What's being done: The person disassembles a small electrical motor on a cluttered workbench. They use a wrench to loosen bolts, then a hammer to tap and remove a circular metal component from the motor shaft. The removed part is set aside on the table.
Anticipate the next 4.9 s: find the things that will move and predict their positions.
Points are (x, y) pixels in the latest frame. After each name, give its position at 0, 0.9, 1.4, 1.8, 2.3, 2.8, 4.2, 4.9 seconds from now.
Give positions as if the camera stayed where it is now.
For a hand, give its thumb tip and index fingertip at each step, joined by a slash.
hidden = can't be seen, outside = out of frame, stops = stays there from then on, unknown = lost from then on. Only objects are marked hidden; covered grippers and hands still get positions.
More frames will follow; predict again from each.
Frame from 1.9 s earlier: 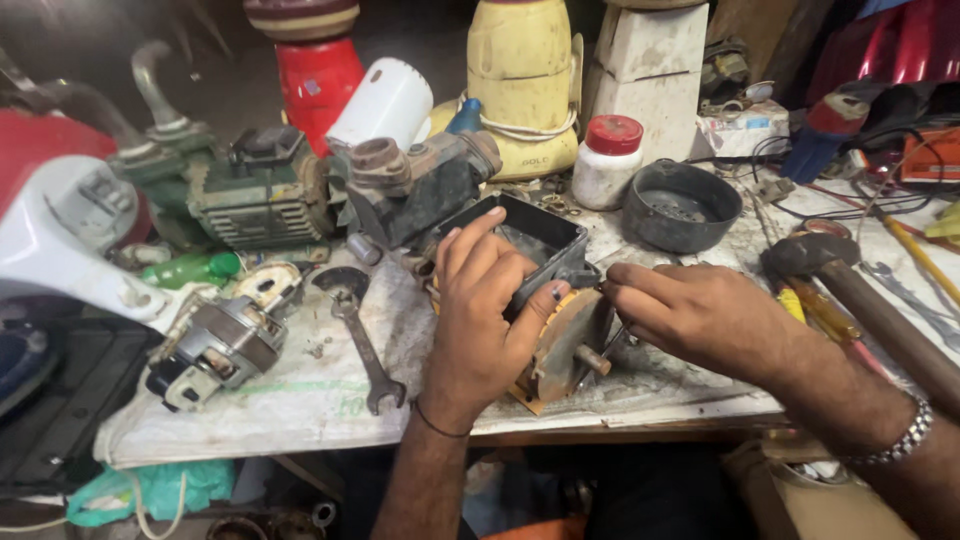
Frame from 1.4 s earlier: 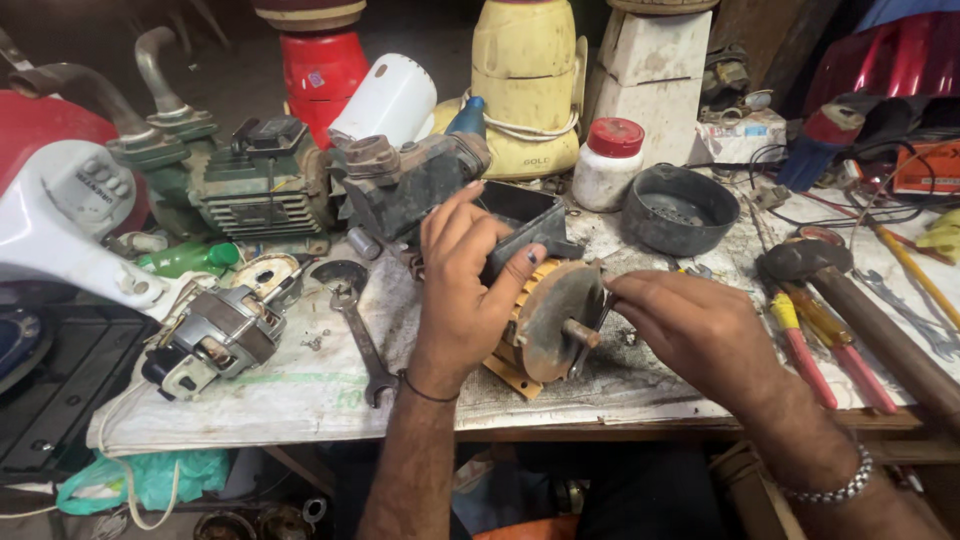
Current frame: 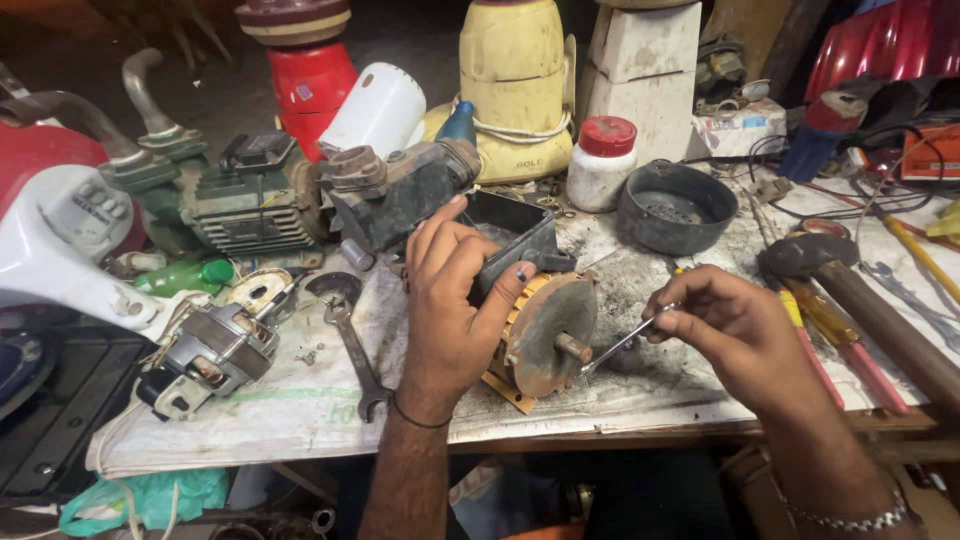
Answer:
yellow pump motor with black terminal box: (502, 285) (503, 283) (497, 284) (496, 278) (489, 280) (486, 280) stops
small silver wrench: (627, 339) (601, 376) (584, 401) (610, 339) (601, 354) (598, 349) (657, 345) (638, 351)
left hand: (529, 268)/(501, 260) (526, 269)/(498, 264) (524, 267)/(500, 260) (570, 367)/(471, 261) (571, 393)/(539, 348) (573, 392)/(535, 354) (570, 391)/(568, 392) (575, 389)/(567, 393)
right hand: (660, 326)/(658, 315) (607, 381)/(584, 363) (643, 398)/(622, 381) (643, 315)/(635, 314) (626, 345)/(624, 339) (621, 351)/(613, 339) (701, 365)/(664, 335) (675, 369)/(645, 339)

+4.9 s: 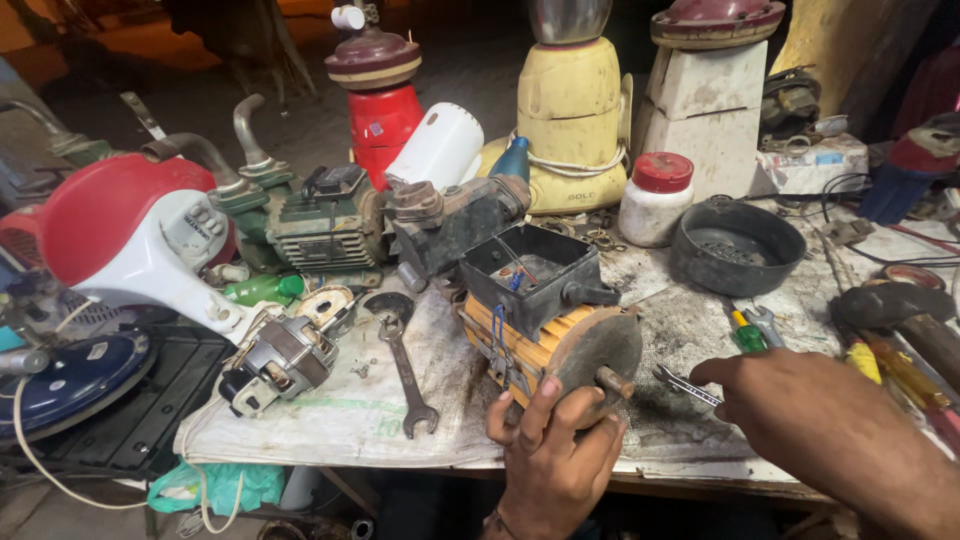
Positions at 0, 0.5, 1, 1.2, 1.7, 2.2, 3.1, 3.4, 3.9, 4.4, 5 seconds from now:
left hand: (622, 423)/(614, 426) (620, 423)/(615, 424) (622, 420)/(618, 418) (624, 424)/(625, 411) (625, 420)/(621, 416) (625, 418)/(617, 413) (622, 430)/(619, 419) (626, 421)/(610, 419) (624, 421)/(618, 419) (649, 435)/(623, 430) (371, 378)/(363, 355)
right hand: (732, 412)/(700, 377) (729, 410)/(701, 381) (732, 406)/(701, 385) (736, 407)/(704, 382) (743, 409)/(697, 382) (746, 405)/(689, 376) (736, 406)/(692, 380) (738, 405)/(688, 376) (726, 406)/(690, 379) (729, 403)/(691, 376) (718, 383)/(688, 364)

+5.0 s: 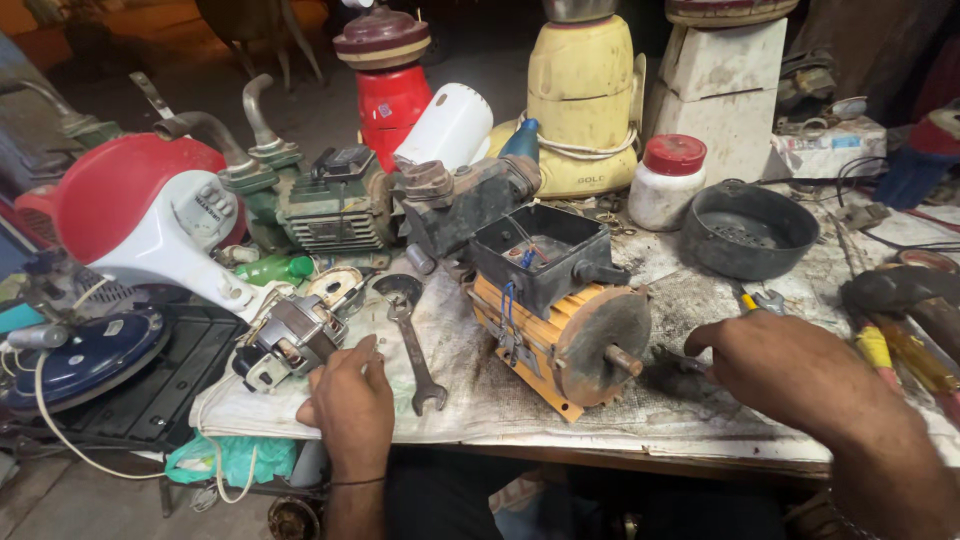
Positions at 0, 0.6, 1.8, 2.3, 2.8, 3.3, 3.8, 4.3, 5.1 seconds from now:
yellow pump motor with black terminal box: (540, 288) (540, 288) (547, 294) (549, 290) (519, 304) (526, 296) (526, 296) (516, 302) (532, 302)
small silver wrench: (693, 364) (752, 337) stops
heavy hammer with wooden handle: (938, 320) (938, 320) (938, 320) (938, 320) (938, 320) (938, 320) (950, 331) outside (744, 382)
left hand: (376, 358)/(369, 336) (474, 320)/(417, 262) (455, 254)/(393, 225) (444, 268)/(371, 239) (427, 287)/(361, 279) (436, 288)/(367, 285) (457, 293)/(370, 282) (608, 294)/(537, 185) (644, 266)/(588, 192)
right hand: (727, 367)/(696, 348) (839, 322)/(848, 293) (682, 283)/(692, 296) (693, 260)/(685, 283) (645, 269)/(650, 281) (739, 347)/(733, 314) (908, 325)/outside (922, 301)/outside (737, 429)/(736, 356)

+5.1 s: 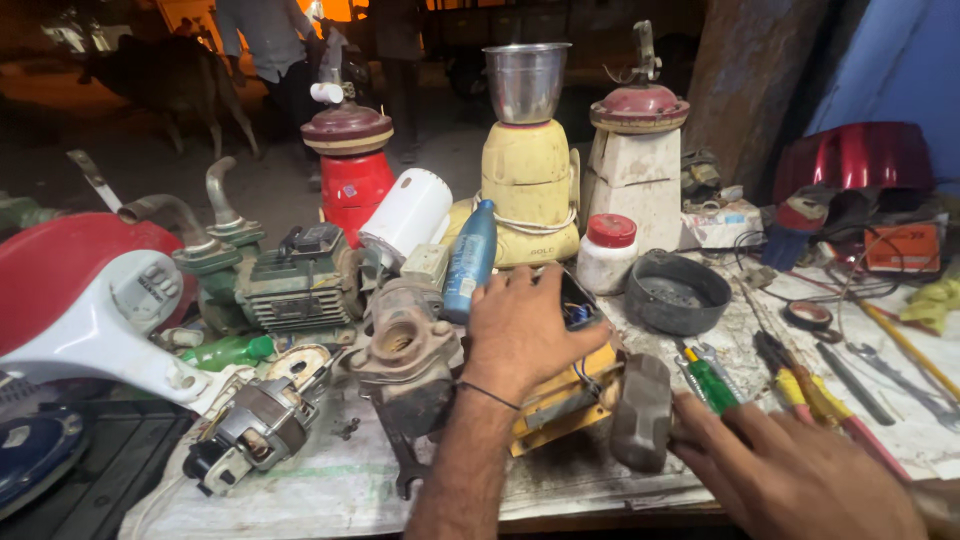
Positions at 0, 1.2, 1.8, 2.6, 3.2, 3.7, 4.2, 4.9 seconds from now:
yellow pump motor with black terminal box: (507, 372) (521, 373) (523, 378) (522, 375) (534, 364) (537, 368) (542, 370) (552, 371)
heavy hammer with wooden handle: (713, 432) (741, 511) (749, 477) (738, 513) (752, 493) (743, 514) (775, 469) (778, 499)
left hand: (607, 333)/(551, 269) (615, 320)/(560, 276) (619, 315)/(562, 267) (634, 327)/(562, 283) (637, 314)/(572, 272) (638, 321)/(574, 282) (645, 325)/(583, 281) (650, 326)/(589, 284)
right hand: (701, 477)/(690, 409) (713, 502)/(697, 443) (714, 492)/(700, 438) (705, 504)/(681, 436) (708, 510)/(690, 442) (756, 529)/(716, 463) (747, 507)/(717, 438) (740, 506)/(719, 444)

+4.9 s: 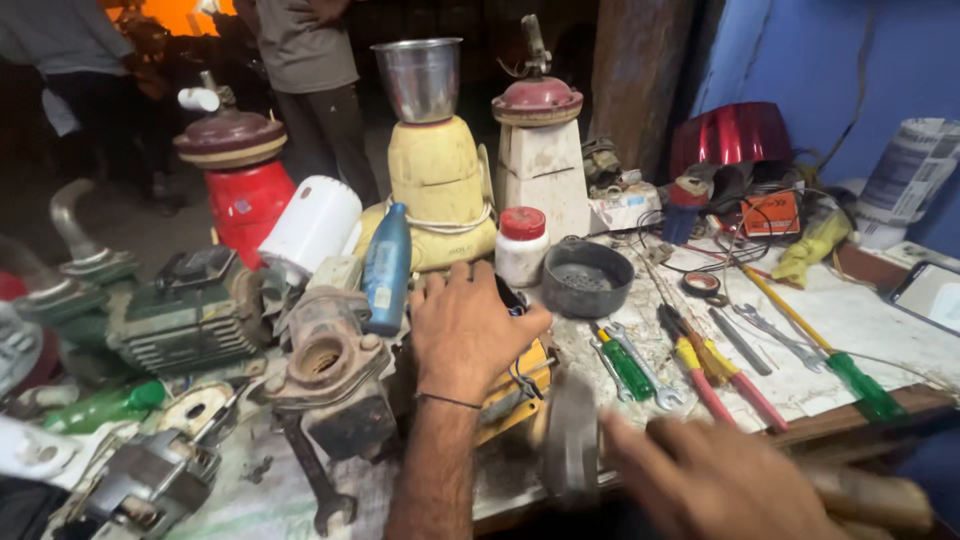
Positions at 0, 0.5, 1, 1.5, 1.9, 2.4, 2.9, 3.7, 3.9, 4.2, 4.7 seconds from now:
heavy hammer with wooden handle: (655, 457) (643, 487) (665, 441) (657, 492) (648, 443) (686, 444) (666, 491) (744, 338) stops
left hand: (540, 313)/(483, 279) (539, 319)/(479, 277) (544, 314)/(485, 274) (550, 322)/(488, 278) (546, 317)/(488, 280) (555, 318)/(497, 280) (558, 326)/(500, 288) (532, 331)/(487, 271) (526, 332)/(485, 272) (533, 334)/(493, 275) (342, 366)/(259, 358)
right hand: (631, 468)/(610, 415) (643, 499)/(603, 442) (638, 469)/(612, 413) (652, 489)/(619, 438) (640, 475)/(610, 418) (652, 464)/(627, 403) (659, 493)/(622, 434) (646, 324)/(644, 300) (575, 373)/(531, 287) (560, 423)/(532, 293) (547, 423)/(532, 293)

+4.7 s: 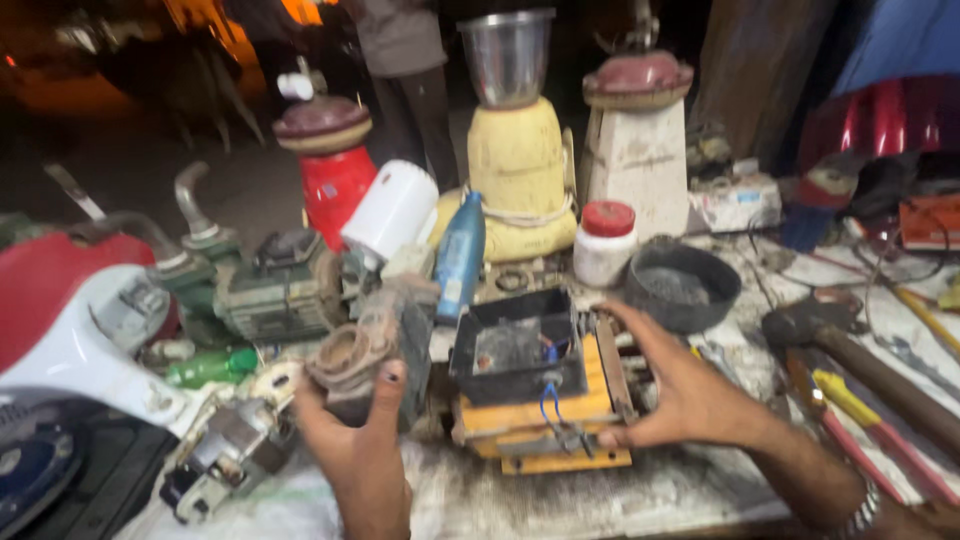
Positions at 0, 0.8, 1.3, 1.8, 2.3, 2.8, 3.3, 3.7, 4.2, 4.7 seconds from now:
yellow pump motor with black terminal box: (510, 382) (551, 354) (542, 351) (489, 355) (498, 346) (493, 351) (491, 351) (495, 345) stops
heavy hammer with wooden handle: (867, 372) (867, 372) (867, 372) (867, 372) (867, 372) (849, 348) (834, 328) (822, 336) (567, 463) (644, 458)
left hand: (386, 362)/(311, 346) (479, 207)/(477, 207) (484, 189)/(501, 190) (520, 195)/(534, 217) (463, 407)/(408, 299) (490, 470)/(414, 360) (482, 463)/(407, 339) (498, 387)/(439, 313) (422, 327)/(376, 275) (463, 461)/(407, 346)
right hand: (601, 445)/(598, 297) (614, 452)/(672, 350) (604, 473)/(631, 416) (471, 477)/(479, 449) (738, 380)/(773, 363) (796, 324)/(821, 348) (781, 320)/(820, 331) (825, 318)/(778, 335) (569, 470)/(552, 466) (636, 475)/(609, 424)

